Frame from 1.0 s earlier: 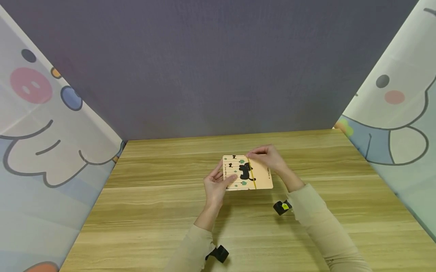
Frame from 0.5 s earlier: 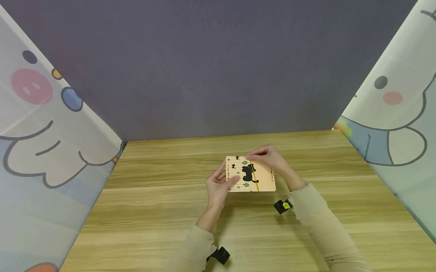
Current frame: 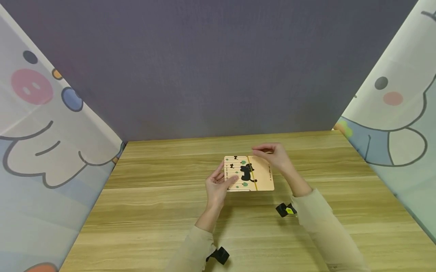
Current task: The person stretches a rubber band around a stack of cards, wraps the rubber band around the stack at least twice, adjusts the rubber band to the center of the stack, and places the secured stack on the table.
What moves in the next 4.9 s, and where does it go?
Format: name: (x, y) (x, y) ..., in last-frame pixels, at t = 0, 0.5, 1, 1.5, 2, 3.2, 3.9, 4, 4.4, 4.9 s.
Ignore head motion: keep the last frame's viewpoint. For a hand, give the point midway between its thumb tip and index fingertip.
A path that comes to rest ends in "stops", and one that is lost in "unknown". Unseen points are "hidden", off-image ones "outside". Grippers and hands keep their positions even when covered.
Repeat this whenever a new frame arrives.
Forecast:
stack of peach cards with black cat print: (249, 173) (244, 170) (238, 167) (235, 166) (237, 166) (240, 167) stops
yellow rubber band: (252, 173) (248, 170) (242, 166) (239, 165) (240, 166) stops
left hand: (231, 170) (226, 168) (221, 165) (217, 164) (218, 166) (221, 167) stops
right hand: (254, 151) (266, 151) (272, 170) (261, 185) (252, 186) (249, 186) (244, 189) (244, 189) (246, 188) (242, 189)

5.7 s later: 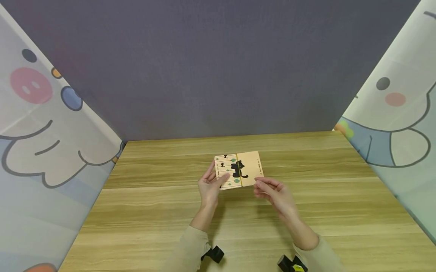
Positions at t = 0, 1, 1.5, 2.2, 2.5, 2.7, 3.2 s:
right hand: (260, 185) (263, 164) (259, 163) (257, 158) (255, 159) (255, 160) (252, 161)

